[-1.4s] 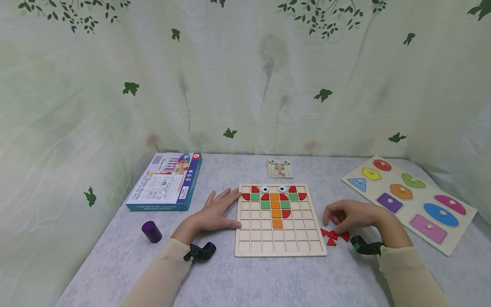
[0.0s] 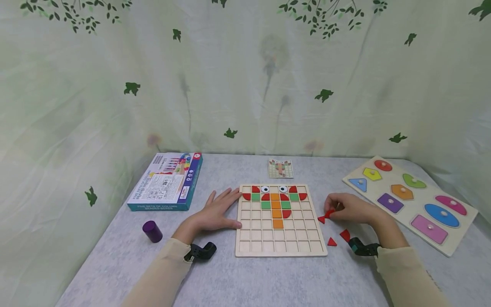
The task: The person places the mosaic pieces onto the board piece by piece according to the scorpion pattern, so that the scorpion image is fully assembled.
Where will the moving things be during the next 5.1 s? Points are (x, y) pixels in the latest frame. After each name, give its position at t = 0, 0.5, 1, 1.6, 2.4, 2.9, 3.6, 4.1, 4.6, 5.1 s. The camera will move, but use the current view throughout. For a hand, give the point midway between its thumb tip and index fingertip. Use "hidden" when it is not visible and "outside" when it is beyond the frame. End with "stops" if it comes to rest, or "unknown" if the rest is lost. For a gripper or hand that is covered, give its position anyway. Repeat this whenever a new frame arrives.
red quarter-circle mosaic piece: (330, 212) (318, 204) (301, 206) (282, 208) (268, 213) stops
right hand: (319, 215) (310, 203) (293, 202) (273, 205) (257, 210) (257, 213) (257, 214) (265, 210) (288, 212) (308, 217)

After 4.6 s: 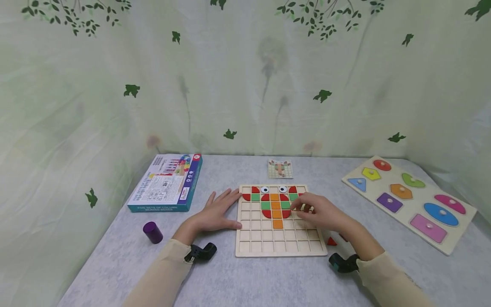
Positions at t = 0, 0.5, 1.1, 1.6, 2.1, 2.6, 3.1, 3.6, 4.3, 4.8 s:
red quarter-circle mosaic piece: (345, 235) (345, 235) (345, 235) (343, 233) (339, 229) (334, 219) (323, 212) (310, 212) (289, 225) (282, 232)
right hand: (287, 212) (308, 217) (325, 229) (330, 234) (328, 231) (321, 221) (313, 214) (301, 215) (281, 228) (275, 234)

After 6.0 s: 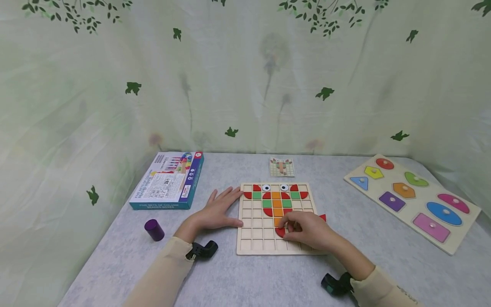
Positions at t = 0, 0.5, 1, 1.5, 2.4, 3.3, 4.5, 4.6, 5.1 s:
red triangle mosaic piece: (323, 217) (323, 217) hidden hidden (323, 216) (320, 213) (306, 215) (303, 217) (294, 226)
right hand: (274, 234) (275, 234) (283, 225) (300, 214) (313, 217) (313, 213) (299, 213) (296, 216) (287, 224)

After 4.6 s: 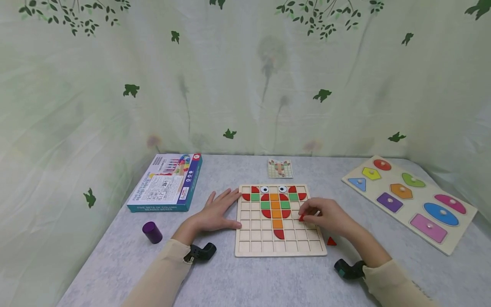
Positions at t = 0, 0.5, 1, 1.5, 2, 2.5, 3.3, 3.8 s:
red triangle mosaic piece: (302, 218) (293, 227) (289, 235) stops
red triangle mosaic piece: (331, 242) (331, 242) (331, 242) (331, 242) (331, 242) (331, 242) (330, 241) (328, 233)
right hand: (294, 217) (285, 225) (280, 232) (280, 234) (284, 230) (301, 230) (320, 239) (320, 234)

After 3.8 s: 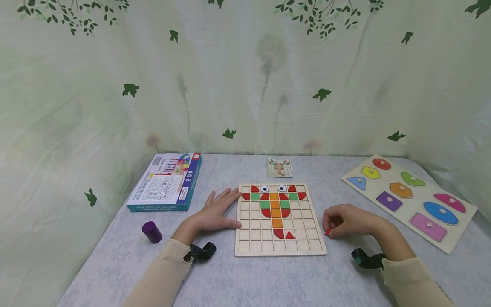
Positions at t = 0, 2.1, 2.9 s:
red triangle mosaic piece: (328, 232) (294, 241) (291, 244)
right hand: (319, 233) (285, 240) (283, 243)

